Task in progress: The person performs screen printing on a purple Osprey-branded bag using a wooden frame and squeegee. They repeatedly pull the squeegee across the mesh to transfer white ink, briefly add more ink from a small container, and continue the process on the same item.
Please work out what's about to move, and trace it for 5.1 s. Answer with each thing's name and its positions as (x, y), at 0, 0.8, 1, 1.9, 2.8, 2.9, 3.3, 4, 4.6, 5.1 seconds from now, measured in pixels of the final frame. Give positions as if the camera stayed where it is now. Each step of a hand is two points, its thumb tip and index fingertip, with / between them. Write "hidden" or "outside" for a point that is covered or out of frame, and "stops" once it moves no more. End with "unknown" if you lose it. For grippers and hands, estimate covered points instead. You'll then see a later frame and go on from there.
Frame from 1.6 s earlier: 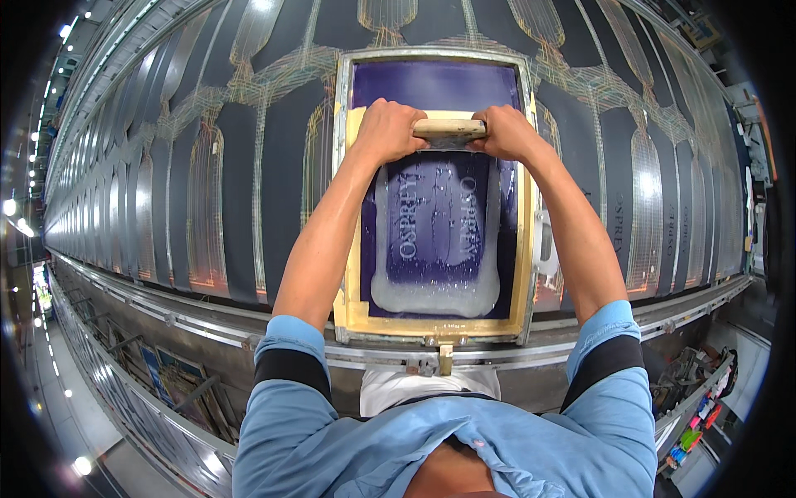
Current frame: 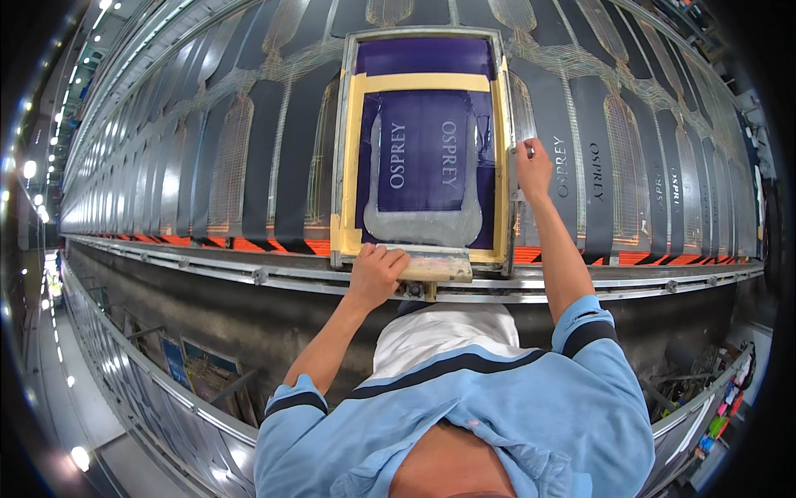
wooden-handled squeegee: (425, 266) (425, 95) (425, 88) (426, 89) (430, 189) (431, 144) (429, 83) (434, 227) (374, 222) (273, 249)
purple Osprey printing screen frame: (424, 149) (428, 152) (428, 152) (428, 152) (428, 152) (428, 152) (428, 152) (428, 152) (386, 139) (299, 151)
left hand: (392, 274)/(406, 256) (409, 104)/(404, 93) (411, 99)/(407, 87) (411, 104)/(407, 92) (406, 197)/(407, 182) (408, 156)/(407, 142) (415, 93)/(410, 82) (405, 233)/(409, 213) (345, 229)/(349, 216) (254, 256)/(258, 243)
right hand: (518, 143)/(521, 145) (448, 102)/(455, 91) (448, 100)/(453, 89) (451, 106)/(456, 94) (452, 197)/(459, 183) (452, 156)/(459, 143) (452, 95)/(456, 83) (480, 178)/(493, 164) (473, 134)/(476, 139) (355, 138)/(363, 140)

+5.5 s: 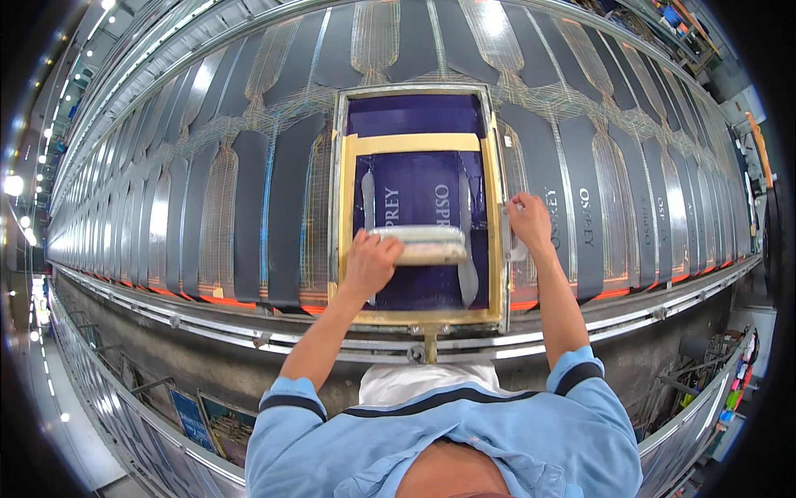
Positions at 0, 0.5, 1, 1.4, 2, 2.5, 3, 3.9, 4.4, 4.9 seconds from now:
wooden-handled squeegee: (419, 249) (421, 148) (427, 287) (422, 158) (425, 276) (425, 176) (424, 174) (417, 297) (410, 171) (413, 296)
purple Osprey printing screen frame: (419, 204) (417, 205) (417, 205) (417, 205) (417, 205) (417, 205) (417, 205) (415, 200) (413, 197) (404, 199)
left hand: (390, 258)/(399, 249) (407, 162)/(400, 150) (403, 293)/(408, 279) (406, 173)/(399, 160) (402, 279)/(403, 267) (406, 191)/(400, 178) (408, 190)/(403, 177) (385, 307)/(395, 293) (387, 183)/(392, 174) (379, 307)/(388, 290)
right hand: (504, 199)/(512, 196) (443, 160)/(446, 145) (452, 286)/(450, 272) (446, 172)/(451, 159) (450, 274)/(449, 260) (447, 189)/(453, 176) (445, 188)/(449, 173) (512, 193)/(515, 197) (513, 195)/(514, 200) (499, 190)/(499, 194)

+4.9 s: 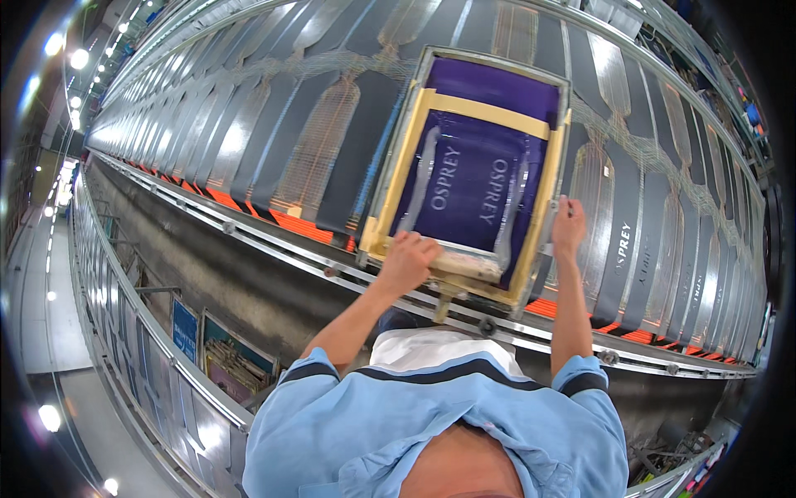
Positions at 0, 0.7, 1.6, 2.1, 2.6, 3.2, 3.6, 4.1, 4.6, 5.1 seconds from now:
wooden-handled squeegee: (458, 264) (451, 241) (456, 254) (487, 135) (455, 254) (487, 135) (467, 218) (462, 248) (336, 206) (308, 230)
purple Osprey printing screen frame: (473, 177) (470, 182) (469, 187) (469, 187) (469, 187) (469, 187) (469, 187) (478, 188) (373, 157) (360, 158)
left hand: (422, 263)/(436, 250) (438, 238)/(436, 231) (436, 247)/(437, 238) (470, 141)/(466, 128) (433, 250)/(437, 240) (469, 141)/(467, 128) (449, 216)/(446, 206) (431, 246)/(437, 239) (319, 206)/(324, 198) (291, 224)/(298, 217)
right hand: (562, 196)/(561, 200) (550, 201)/(553, 205) (481, 260)/(481, 245) (505, 152)/(512, 144) (476, 266)/(479, 252) (506, 153)/(511, 146) (487, 229)/(491, 217) (556, 201)/(561, 203) (440, 163)/(445, 164) (414, 161)/(420, 164)

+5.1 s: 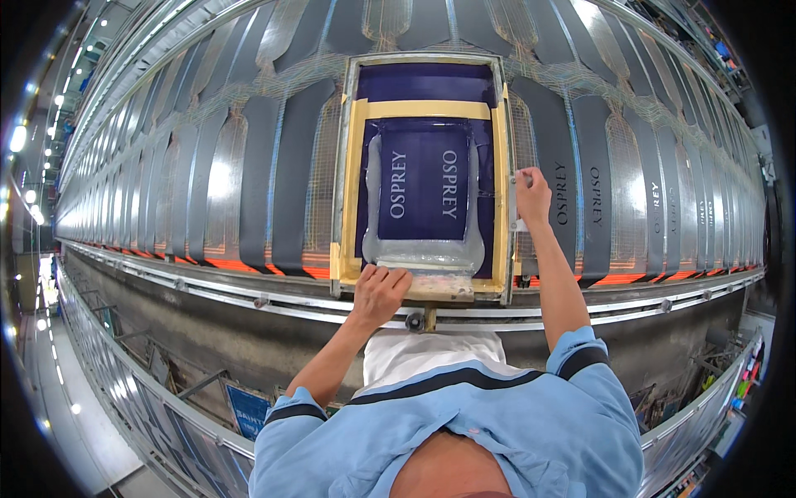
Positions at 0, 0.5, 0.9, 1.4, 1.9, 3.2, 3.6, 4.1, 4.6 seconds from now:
wooden-handled squeegee: (425, 285) (431, 132) (430, 163) (431, 143) (431, 147) (432, 218) (434, 255) (326, 244) (271, 272)
purple Osprey printing screen frame: (425, 174) (426, 173) (426, 173) (426, 173) (426, 173) (426, 173) (431, 171) (340, 166) (300, 179)
left hand: (395, 285)/(407, 274) (405, 142)/(403, 130) (411, 172)/(405, 166) (412, 154)/(406, 143) (411, 160)/(407, 150) (410, 224)/(408, 213) (403, 258)/(409, 241) (306, 251)/(307, 241) (254, 276)/(257, 266)
right hand: (518, 173)/(520, 174) (454, 138)/(459, 124) (455, 179)/(456, 166) (454, 156)/(457, 144) (453, 162)/(456, 150) (455, 227)/(457, 210) (523, 163)/(531, 164) (421, 160)/(427, 161) (358, 163)/(367, 166)

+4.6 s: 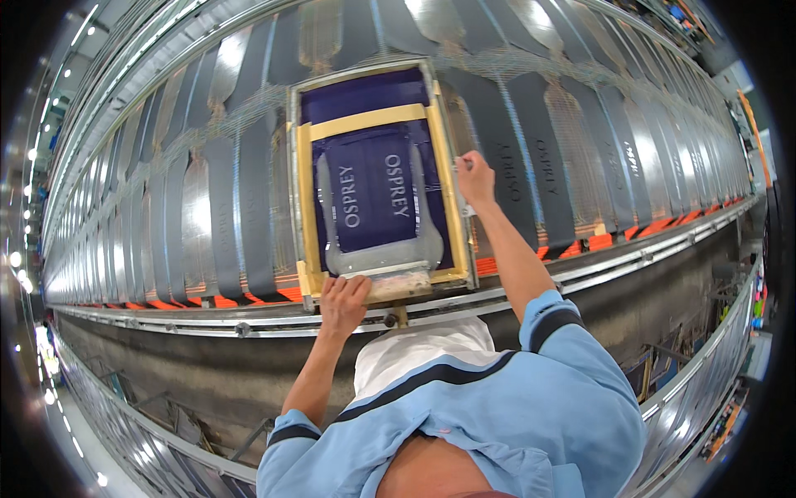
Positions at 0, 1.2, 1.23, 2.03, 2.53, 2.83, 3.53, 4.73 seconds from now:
wooden-handled squeegee: (386, 285) (388, 246) (387, 238) (385, 222) (373, 142) (367, 120) (396, 261) (247, 262)
purple Osprey printing screen frame: (376, 184) (378, 181) (378, 181) (378, 181) (378, 181) (378, 181) (391, 184) (266, 207)
left hand: (360, 295)/(368, 281) (370, 253)/(366, 242) (369, 245)/(365, 235) (367, 232)/(363, 220) (358, 155)/(349, 147) (354, 132)/(350, 121) (370, 270)/(373, 257) (232, 268)/(234, 259)
right hand: (458, 157)/(463, 160) (412, 246)/(411, 234) (412, 238)/(412, 226) (406, 226)/(409, 215) (393, 150)/(397, 140) (387, 127)/(393, 118) (469, 164)/(479, 165) (311, 185)/(323, 186)

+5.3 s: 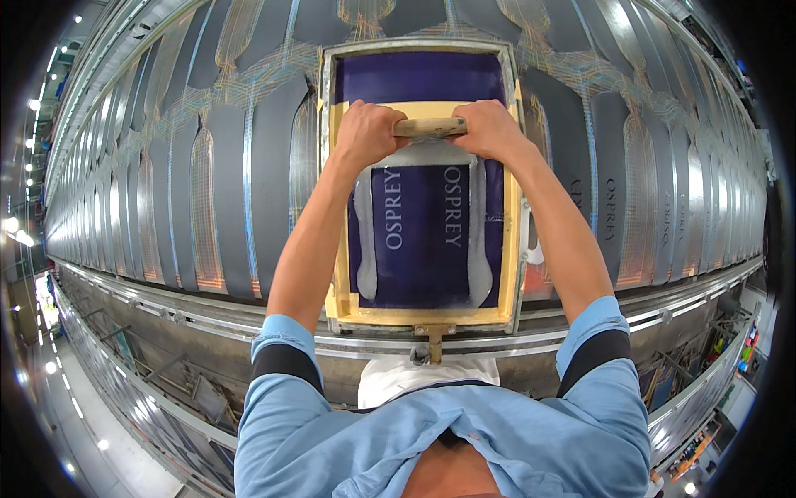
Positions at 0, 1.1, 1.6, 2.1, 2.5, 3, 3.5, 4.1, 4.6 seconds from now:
wooden-handled squeegee: (427, 128) (432, 213) (432, 159) (431, 141) (432, 278) (426, 311) (432, 155) (427, 304) (411, 283)
purple Osprey printing screen frame: (423, 184) (423, 184) (423, 184) (423, 184) (423, 184) (424, 172) (423, 169) (430, 176) (404, 170)
left hand: (403, 143)/(395, 133) (402, 221)/(402, 214) (411, 174)/(403, 161) (413, 159)/(403, 145) (410, 284)/(412, 272) (403, 318)/(407, 310) (403, 167)/(404, 158) (395, 309)/(403, 298) (379, 293)/(384, 280)
right hand: (450, 142)/(458, 129) (464, 225)/(465, 209) (461, 177)/(467, 160) (458, 162)/(463, 147) (464, 268)/(473, 241) (537, 173)/(538, 181) (541, 185)/(542, 192) (534, 171)/(536, 179) (506, 184)/(508, 187)

